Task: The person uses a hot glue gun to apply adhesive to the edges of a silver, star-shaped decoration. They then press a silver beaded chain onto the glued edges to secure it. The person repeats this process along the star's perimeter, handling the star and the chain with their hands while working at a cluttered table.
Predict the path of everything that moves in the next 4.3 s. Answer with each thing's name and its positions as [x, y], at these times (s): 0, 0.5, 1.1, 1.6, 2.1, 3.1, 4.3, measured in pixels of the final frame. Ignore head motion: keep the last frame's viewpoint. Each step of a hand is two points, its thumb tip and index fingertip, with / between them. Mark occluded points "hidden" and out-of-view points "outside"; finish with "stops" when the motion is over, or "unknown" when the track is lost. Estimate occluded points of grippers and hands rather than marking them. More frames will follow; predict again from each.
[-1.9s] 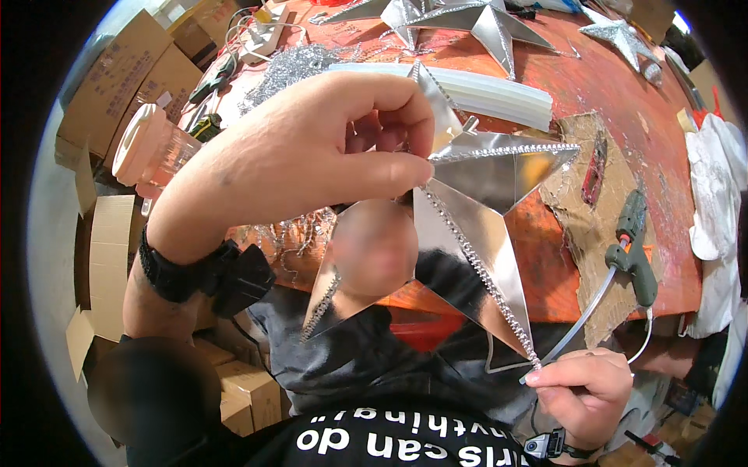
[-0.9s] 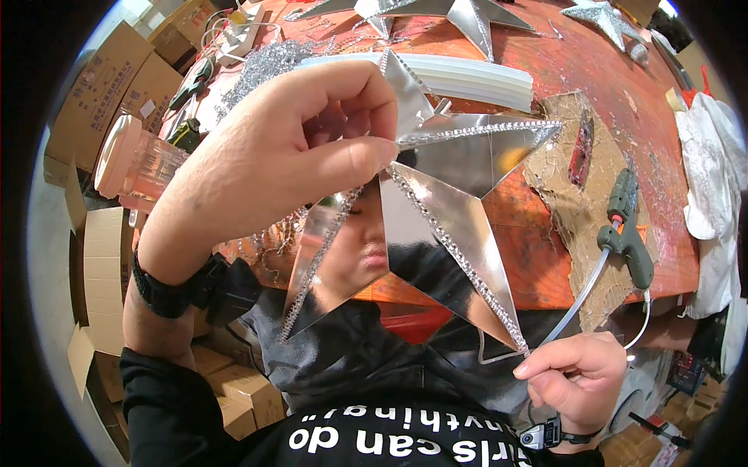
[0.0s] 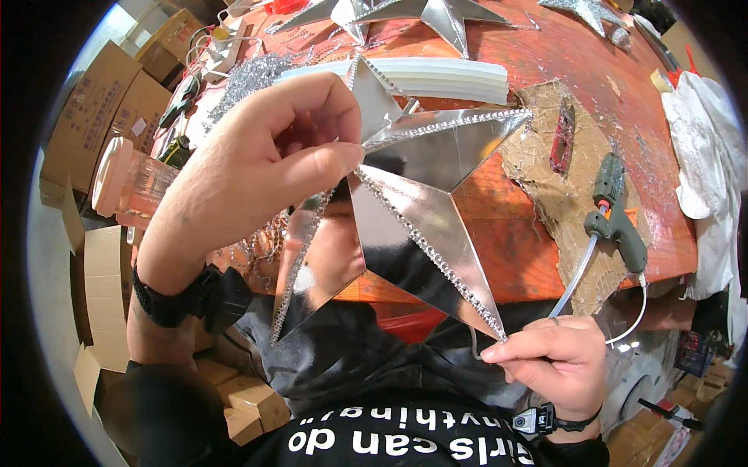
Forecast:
silver star with beaded ridges: [356, 166] [366, 162] [374, 166] [356, 156] [398, 122] [528, 17] [528, 17]
silver beaded chain: [431, 251] [440, 249] [419, 223] [439, 234] [452, 137] hidden hidden
left hand: [347, 160]/[334, 146] [351, 153]/[342, 150] [354, 151]/[350, 144] [280, 109]/[309, 81] [231, 258]/[192, 236] [240, 247]/[230, 235] [227, 221]/[207, 205]
right hand: [501, 367]/[491, 352] [551, 347]/[554, 339] [469, 300]/[450, 258] [433, 328]/[485, 237] [534, 236]/[565, 197] [630, 99]/[605, 80] [490, 323]/[493, 318]

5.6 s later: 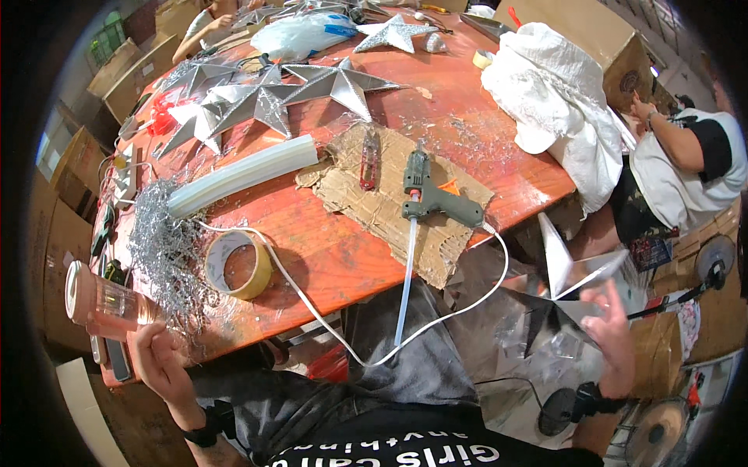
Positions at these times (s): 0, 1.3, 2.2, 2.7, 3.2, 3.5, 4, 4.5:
shiny silver star: [554, 299] [218, 242] [221, 240] [221, 239] [220, 239] [220, 238] [219, 236] [219, 231]
dark green hot glue gun: [427, 194] [450, 169] [215, 236] [233, 240] [247, 275] [240, 288] [306, 332] [272, 355]
left hand: [154, 336]/[160, 326] [188, 292]/[171, 280] [193, 295]/[171, 277] [191, 295]/[170, 277] [190, 295]/[170, 277] [190, 293]/[170, 276] [189, 292]/[170, 276] [184, 290]/[170, 275]
right hand: [590, 324]/[603, 281] [482, 190]/[467, 155] [236, 269]/[315, 221] [263, 279]/[320, 226] [303, 298]/[321, 256] [304, 290]/[312, 267] [368, 305]/[370, 293] [365, 337]/[341, 326]

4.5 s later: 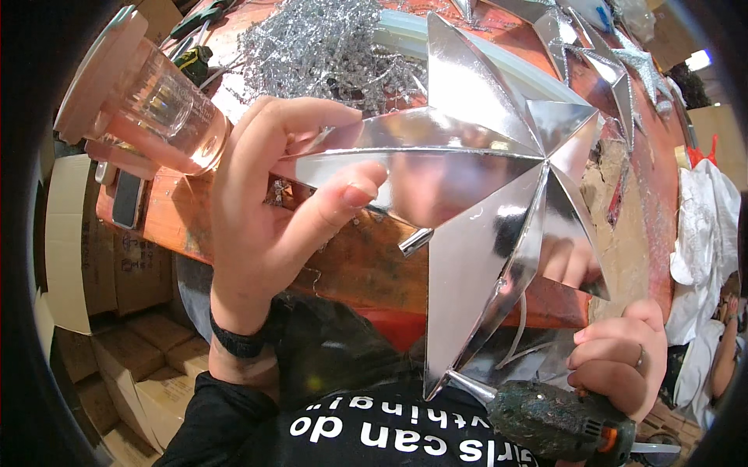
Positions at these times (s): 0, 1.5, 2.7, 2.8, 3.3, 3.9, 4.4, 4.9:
dark green hot glue gun: [552, 420] [641, 283] stops
silver beaded chain: hidden [311, 287] hidden hidden hidden hidden [588, 461] [558, 397]
left hand: [364, 174]/[338, 123] [297, 301]/[299, 301] unknown
right hand: [575, 395]/[572, 379] [650, 312]/[653, 276] [640, 433]/[649, 433] [640, 423]/[652, 412] [648, 423]/[663, 412] unknown

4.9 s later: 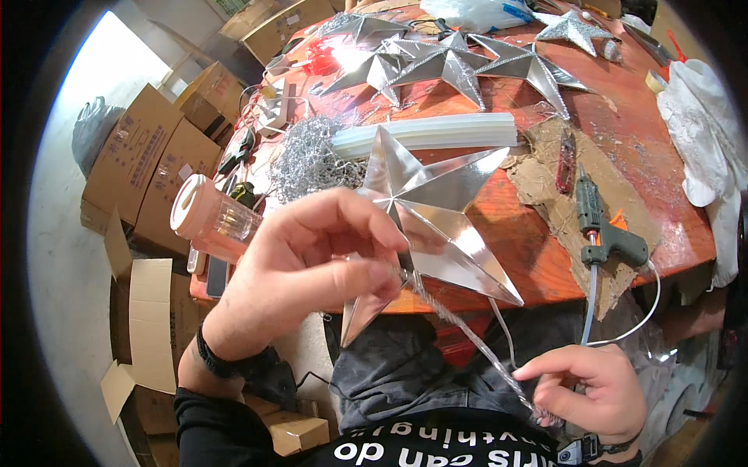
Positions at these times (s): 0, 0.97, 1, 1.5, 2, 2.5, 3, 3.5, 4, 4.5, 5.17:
shiny silver star: [394, 198] [404, 198] [405, 198] [402, 203] [397, 204] [395, 203] [395, 203] [392, 202] [415, 208] [426, 213] [426, 213]
dark green hot glue gun: [598, 229] [598, 229] [598, 229] [598, 229] [598, 229] [598, 229] [598, 229] [598, 229] [652, 194] [466, 225] [446, 209]
silver beaded chain: [473, 339] [474, 272] [474, 271] [470, 273] [464, 268] [459, 265] [460, 265] [472, 267] [501, 233] [477, 228] [446, 221]
left hand: [387, 271]/[380, 247] [387, 203]/[393, 178] [386, 202]/[392, 177] [384, 199]/[386, 196] [380, 197]/[384, 196] [382, 195]/[384, 196] [383, 195]/[385, 195] [364, 171]/[388, 189] [323, 230]/[344, 208] [260, 217]/[274, 202] [280, 221]/[284, 203]
right hand: [537, 397]/[523, 374] [567, 333]/[560, 321] [567, 330]/[560, 320] [554, 353]/[549, 325] [552, 345]/[542, 327] [550, 345]/[539, 323] [548, 338]/[535, 318] [609, 317]/[601, 291] [659, 214]/[665, 183] [533, 281]/[551, 234] [516, 271]/[533, 230]

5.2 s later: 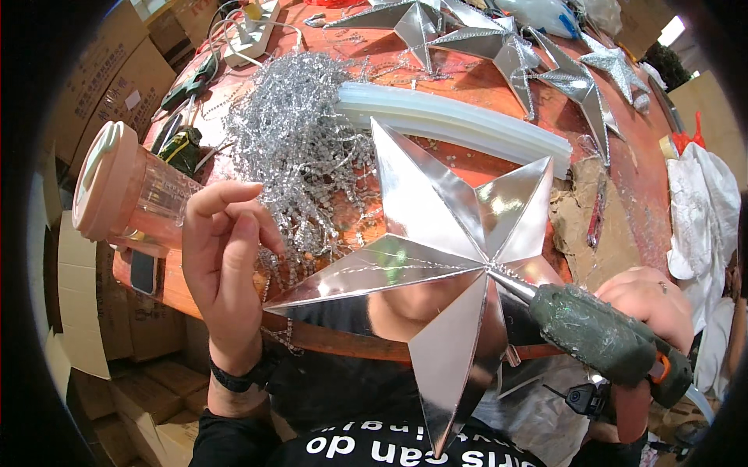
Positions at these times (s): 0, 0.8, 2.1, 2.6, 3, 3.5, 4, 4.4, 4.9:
shiny silver star: [487, 266] [487, 266] [487, 266] [499, 240] [491, 253] stops
dark green hot glue gun: [600, 335] [578, 398] outside [636, 293] [618, 292] stops
silver beaded chain: [505, 273] [505, 273] [505, 273] [551, 217] [545, 207] stops
silver beaded chain: hidden hidden hidden hidden hidden outside outside [547, 410] [565, 433]
left hand: [242, 215]/[253, 184] [247, 212]/[257, 182] [244, 207]/[269, 181] [336, 417]/[347, 352] [330, 330]/[325, 322] unknown
right hand: [592, 373]/[605, 322] [586, 383]/[594, 376] [551, 443]/[557, 433] [628, 307]/[640, 291] [645, 326]/[651, 288] outside outside/[552, 455] [600, 402]/[589, 398] [589, 447]/[586, 428]

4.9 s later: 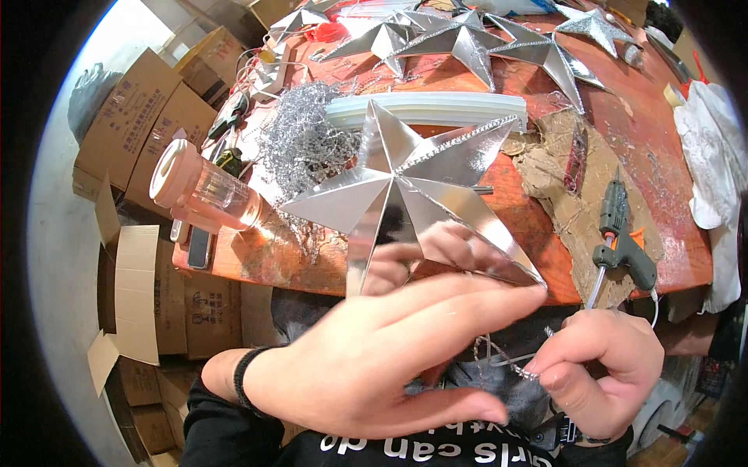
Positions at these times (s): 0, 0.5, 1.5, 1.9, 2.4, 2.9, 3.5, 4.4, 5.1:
shiny silver star: [394, 175] [394, 175] [412, 182] [401, 178] [411, 183] [406, 181] [404, 182] [402, 179] [397, 178]
silver beaded chain: [505, 356] [512, 336] [479, 237] [475, 230] [481, 232] [480, 237] [477, 236] [479, 241] [480, 235]
left hand: [497, 403]/[528, 310] [429, 343]/[445, 319] [391, 185]/[369, 182] [390, 161]/[379, 173] [394, 178]/[380, 174] [394, 176]/[380, 173] [393, 175]/[377, 173] [393, 172]/[381, 172] [392, 168]/[377, 122]
right hand: [539, 381]/[546, 363] [580, 326]/[580, 331] [550, 286]/[566, 293] [549, 278]/[562, 285] [555, 281]/[569, 287] [555, 297]/[564, 304] [556, 287]/[559, 308] [538, 318]/[546, 322] [666, 236]/[675, 215]

